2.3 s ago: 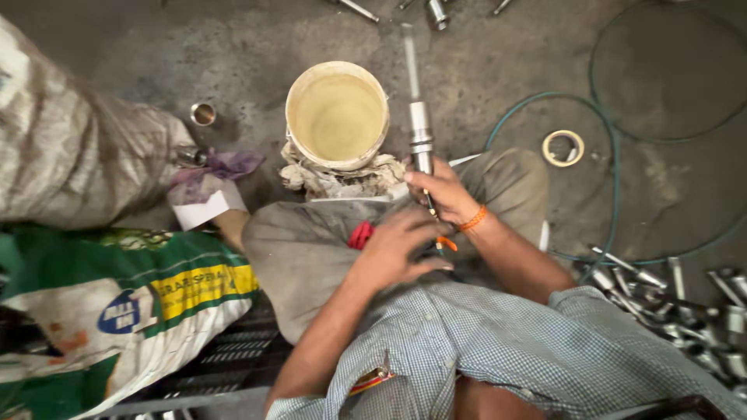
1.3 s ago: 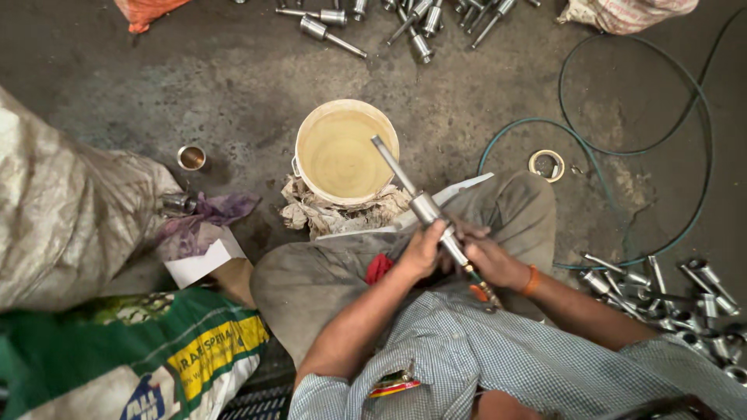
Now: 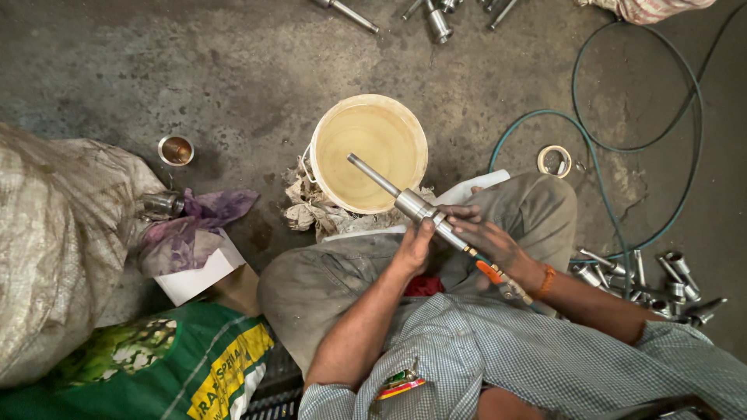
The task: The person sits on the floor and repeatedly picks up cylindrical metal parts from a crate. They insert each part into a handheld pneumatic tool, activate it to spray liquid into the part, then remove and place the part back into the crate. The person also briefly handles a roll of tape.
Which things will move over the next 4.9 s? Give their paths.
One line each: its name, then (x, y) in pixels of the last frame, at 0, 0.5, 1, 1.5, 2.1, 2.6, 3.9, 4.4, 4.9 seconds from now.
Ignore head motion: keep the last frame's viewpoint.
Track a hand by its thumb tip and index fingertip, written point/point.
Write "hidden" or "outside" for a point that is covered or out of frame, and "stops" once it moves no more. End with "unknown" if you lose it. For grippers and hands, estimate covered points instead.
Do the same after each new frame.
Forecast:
pneumatic tool with orange valve lever and hose: (451, 234) (454, 229) (462, 212) (466, 195) (445, 180) (423, 173) (458, 252) (508, 300) (530, 291)
steel cylindrical part with long stem: (392, 190) (391, 187) (393, 182) (394, 175) (381, 168) (368, 163) (398, 198) (441, 235) (489, 230)
left hand: (426, 222)/(465, 213) (423, 220)/(462, 216) (432, 222)/(451, 198) (434, 221)/(451, 204) (440, 220)/(449, 199) (441, 218)/(448, 197) (411, 212)/(440, 214) (466, 275)/(480, 265) (554, 265)/(535, 243)
right hand: (475, 289)/(459, 231) (490, 275)/(463, 225) (518, 229)/(467, 202) (533, 191)/(453, 201) (508, 173)/(442, 192) (476, 164)/(438, 168) (470, 298)/(478, 261) (502, 282)/(499, 246) (513, 313)/(494, 314)

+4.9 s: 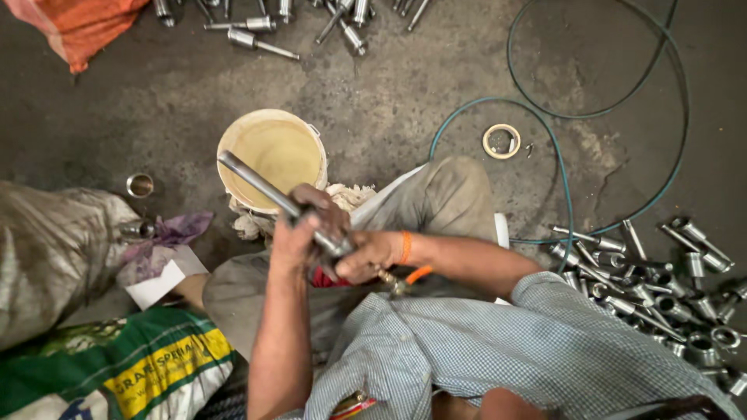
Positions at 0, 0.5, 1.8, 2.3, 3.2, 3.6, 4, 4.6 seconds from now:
pneumatic tool with orange valve lever and hose: (340, 250) (338, 234) (340, 244) (338, 239) (338, 235) (332, 219) (336, 202) (325, 196)
steel cylindrical part with long stem: (275, 196) (261, 204) (258, 217) (258, 213) (259, 207) (215, 142) (252, 52) hidden
left hand: (316, 216)/(323, 202) (309, 191)/(307, 194) (281, 240)/(263, 202) (248, 222)/(231, 198) (239, 197)/(229, 191) (191, 115)/(179, 127) (249, 41)/(245, 41) outside
right hand: (341, 275)/(334, 280) (325, 251)/(318, 231) (325, 264)/(313, 245) (322, 259)/(313, 228) (323, 253)/(312, 222) (325, 238)/(312, 208) (328, 220)/(318, 192) (318, 211)/(315, 187)

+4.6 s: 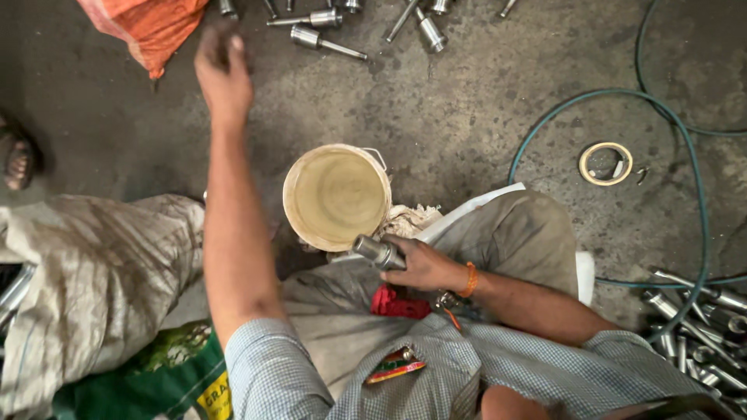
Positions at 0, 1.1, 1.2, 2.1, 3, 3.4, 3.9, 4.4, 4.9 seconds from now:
pneumatic tool with orange valve lever and hose: (392, 257) (442, 205) (447, 196) (430, 211) (430, 203) (428, 218) (430, 226) (427, 203) (429, 193)
left hand: (236, 26)/(229, 8) outside outside outside outside outside outside outside outside
right hand: (385, 278)/(382, 242) (422, 192)/(439, 203) (430, 178)/(444, 193) (420, 190)/(426, 208) (410, 188)/(422, 205) (411, 192)/(421, 206) (403, 198)/(410, 211) (410, 189)/(415, 198) (409, 185)/(416, 199)

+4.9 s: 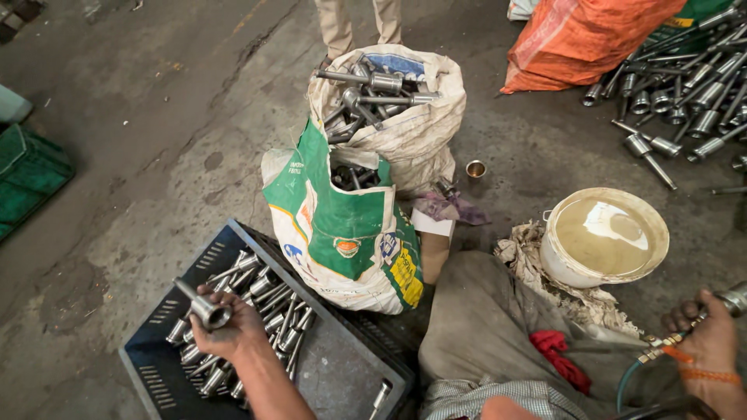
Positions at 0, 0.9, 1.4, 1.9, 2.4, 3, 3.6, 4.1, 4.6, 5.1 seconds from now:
pneumatic tool with orange valve lever and hose: (721, 307) (724, 306) (705, 319) (690, 323) (697, 323) (715, 310) (574, 383) (558, 369) (624, 383) (612, 374)
steel cylindrical part with long stem: (203, 304) (215, 305) (222, 307) (219, 319) (220, 316) (211, 317) (256, 322) (473, 280) (607, 304) (598, 296)
left hand: (190, 315)/(196, 290) (205, 316)/(208, 294) (215, 313)/(220, 295) (209, 327)/(206, 311) (210, 324)/(209, 307) (202, 325)/(208, 306) (287, 302)/(287, 296) (500, 298)/(487, 285) (640, 357)/(647, 292) (584, 280)/(594, 228)
right hand: (702, 287)/(699, 302) (703, 287)/(701, 301) (706, 290)/(704, 307) (692, 283)/(687, 302) (696, 290)/(689, 307) (713, 292)/(702, 311) (569, 401)/(540, 382) (539, 391)/(528, 337) (615, 413)/(592, 386) (585, 387)/(583, 359)

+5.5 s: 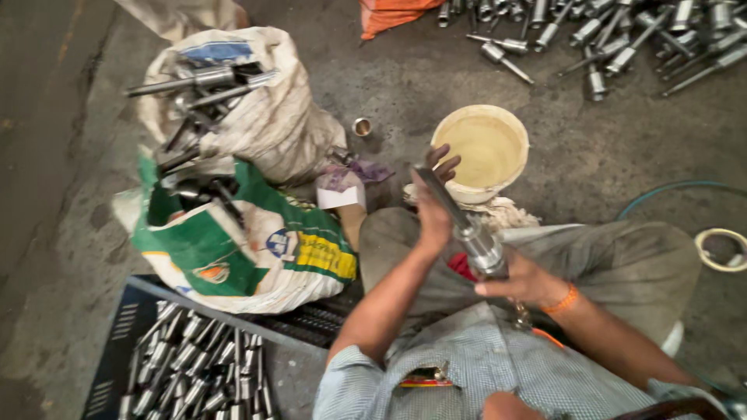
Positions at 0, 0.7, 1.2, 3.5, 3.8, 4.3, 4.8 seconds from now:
pneumatic tool with orange valve lever and hose: (493, 267) (550, 207) (583, 223) (541, 208) (534, 223) (521, 221) (523, 215)
steel cylindrical part with long stem: (454, 211) (555, 138) (597, 197) (507, 159) (495, 176) (481, 181) (482, 178)
left hand: (424, 187)/(428, 147) (526, 305)/(534, 266) (568, 254)/(556, 265) (524, 197)/(527, 200) (520, 225)/(533, 226) (499, 222)/(514, 229) (496, 211)/(513, 216)
right hand: (477, 287)/(475, 265) (531, 217)/(535, 218) (566, 221)/(577, 224) (533, 237)/(539, 203) (539, 256)/(540, 213) (517, 244)/(512, 203) (535, 232)/(526, 211)

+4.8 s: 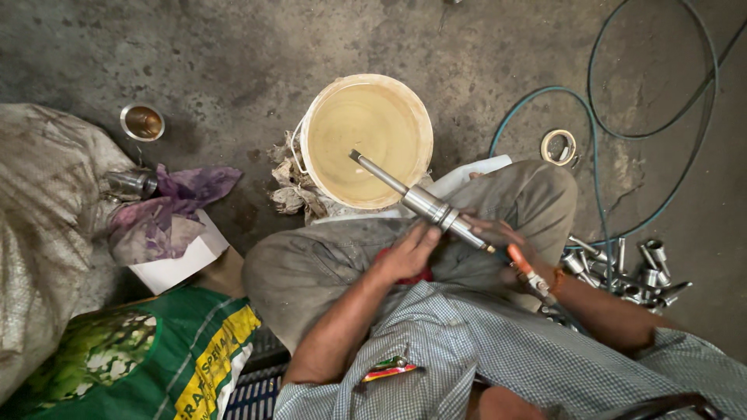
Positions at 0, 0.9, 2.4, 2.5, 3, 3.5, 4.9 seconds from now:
pneumatic tool with orange valve lever and hose: (466, 231) (487, 203) (419, 166) (425, 165) (477, 178) (464, 239) (429, 262)
steel cylindrical part with long stem: (399, 187) (405, 179) (358, 153) (361, 154) (398, 144) (397, 189) (409, 241)
left hand: (434, 232)/(439, 214) (449, 246)/(446, 208) (446, 232)/(438, 196) (446, 230)/(438, 195) (422, 180)/(442, 157) (421, 199)/(439, 198) (466, 250)/(447, 234)
right hand: (499, 269)/(473, 232) (563, 208)/(503, 195) (472, 165)/(436, 157) (473, 164)/(437, 155) (490, 204)/(476, 180) (492, 245)/(507, 231) (424, 291)/(416, 250)

